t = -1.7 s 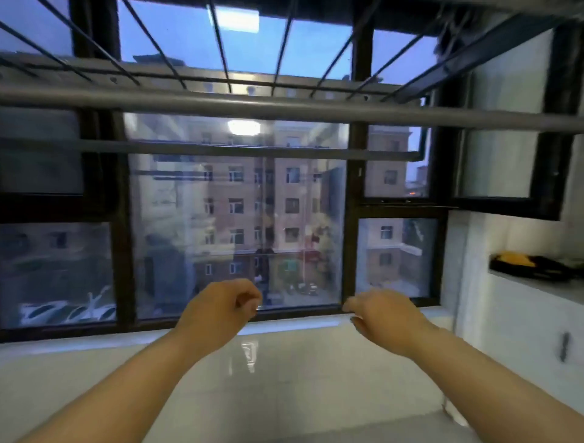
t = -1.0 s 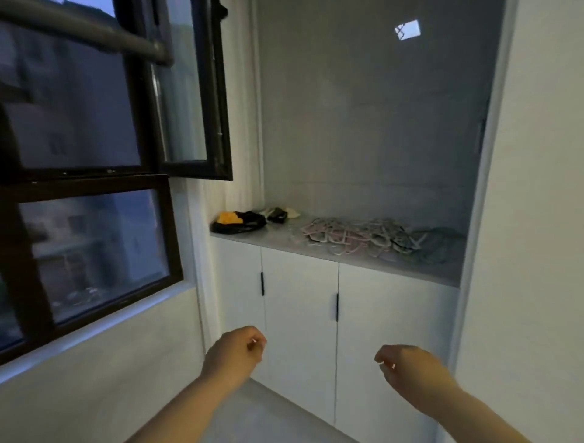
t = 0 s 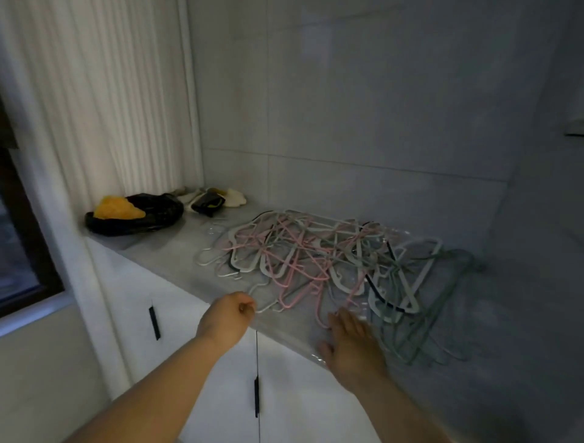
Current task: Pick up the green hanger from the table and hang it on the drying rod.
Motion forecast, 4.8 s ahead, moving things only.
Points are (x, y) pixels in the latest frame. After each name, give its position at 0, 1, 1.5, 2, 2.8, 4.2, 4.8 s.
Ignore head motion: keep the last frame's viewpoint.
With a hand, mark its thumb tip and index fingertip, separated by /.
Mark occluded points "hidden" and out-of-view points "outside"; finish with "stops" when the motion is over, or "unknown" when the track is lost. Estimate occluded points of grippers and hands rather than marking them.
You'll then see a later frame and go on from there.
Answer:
green wire hanger: (265, 239) (265, 239) (287, 238) (252, 260) (187, 240) hidden hidden
left hand: (247, 304)/(253, 306) (322, 263)/(323, 253) (305, 247)/(306, 241) (249, 276)/(251, 274) (171, 287)/(184, 266) unknown
right hand: (310, 342)/(326, 321) (312, 339)/(320, 341) (313, 342)/(322, 340) (312, 345)/(322, 346) (319, 350)/(322, 317) unknown

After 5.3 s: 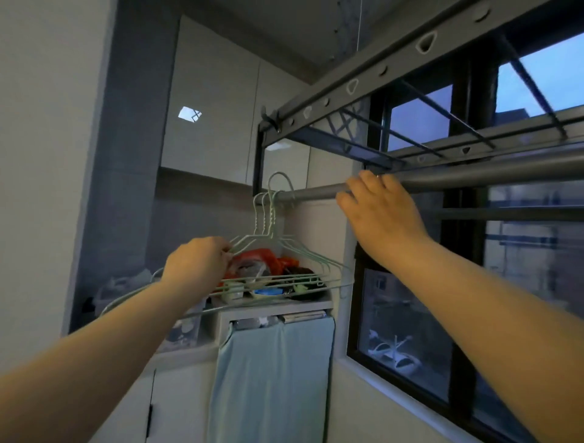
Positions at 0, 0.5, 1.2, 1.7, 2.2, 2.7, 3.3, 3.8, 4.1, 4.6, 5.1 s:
green wire hanger: (267, 269) (284, 258) (285, 267) stops
left hand: (225, 248)/(228, 254) (257, 241)/(261, 242) (265, 254)/(265, 257) (267, 247)/(270, 235) (534, 423)/(540, 421) unknown
right hand: (354, 197)/(339, 183) (358, 193)/(354, 179) (357, 193)/(356, 179) (374, 259)/(363, 232) outside unknown

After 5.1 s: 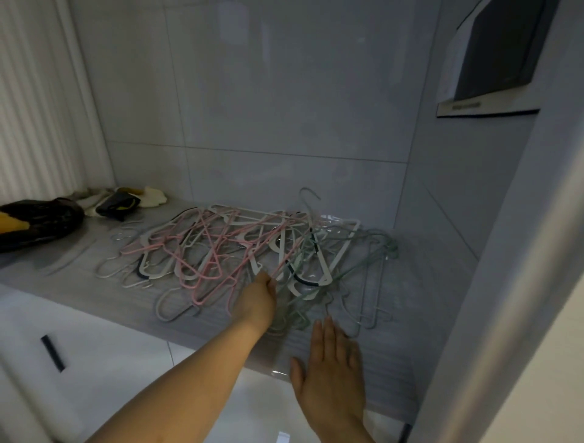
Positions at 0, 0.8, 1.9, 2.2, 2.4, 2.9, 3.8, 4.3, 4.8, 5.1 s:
green wire hanger: (321, 265) (304, 266) hidden hidden hidden hidden hidden hidden hidden hidden
left hand: (270, 280)/(274, 291) (235, 294)/(243, 306) unknown
right hand: (302, 335)/(316, 337) (303, 337)/(300, 354) unknown

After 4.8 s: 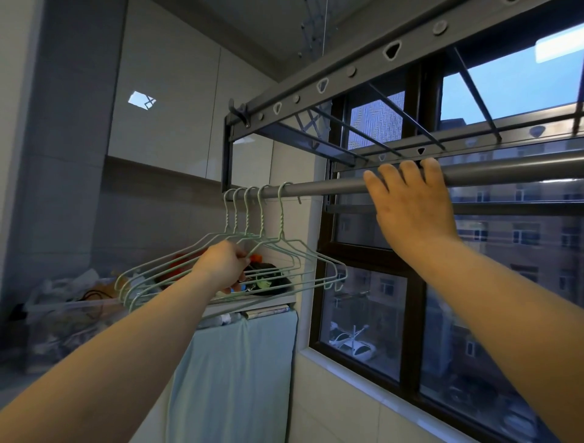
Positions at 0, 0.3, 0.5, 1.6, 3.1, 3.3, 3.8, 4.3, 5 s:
left hand: (246, 257)/(250, 261) (245, 255)/(243, 258) (243, 240)/(238, 233) unknown
right hand: (393, 211)/(388, 177) (396, 215)/(388, 177) (398, 228)/(391, 184) unknown

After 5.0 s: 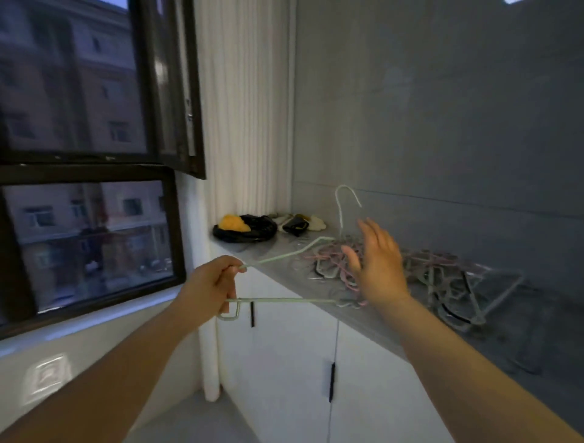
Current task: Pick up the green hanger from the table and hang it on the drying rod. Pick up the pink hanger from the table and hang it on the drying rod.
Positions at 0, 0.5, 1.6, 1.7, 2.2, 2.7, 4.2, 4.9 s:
green wire hanger: (324, 271) outside hidden hidden hidden hidden hidden hidden
left hand: (231, 263)/(246, 273) outside unknown
right hand: (342, 242)/(356, 215) (45, 305)/(44, 332) unknown

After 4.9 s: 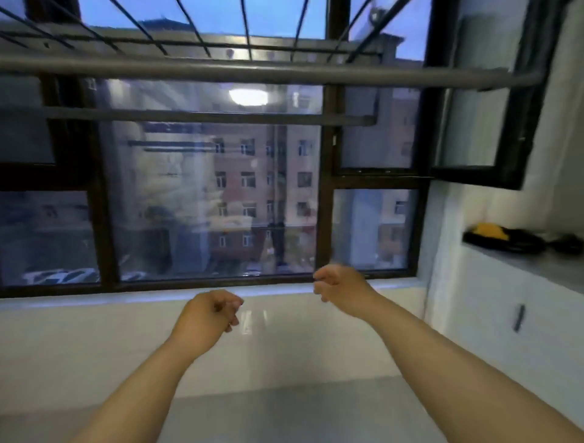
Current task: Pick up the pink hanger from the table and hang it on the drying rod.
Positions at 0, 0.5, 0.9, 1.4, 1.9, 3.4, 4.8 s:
pink wire hanger: hidden hidden outside outside outside outside (514, 277)
left hand: (234, 301)/(245, 309) outside outside outside outside outside (487, 272)/(499, 270)
right hand: (313, 285)/(310, 286) outside outside outside outside outside (520, 243)/(505, 245)

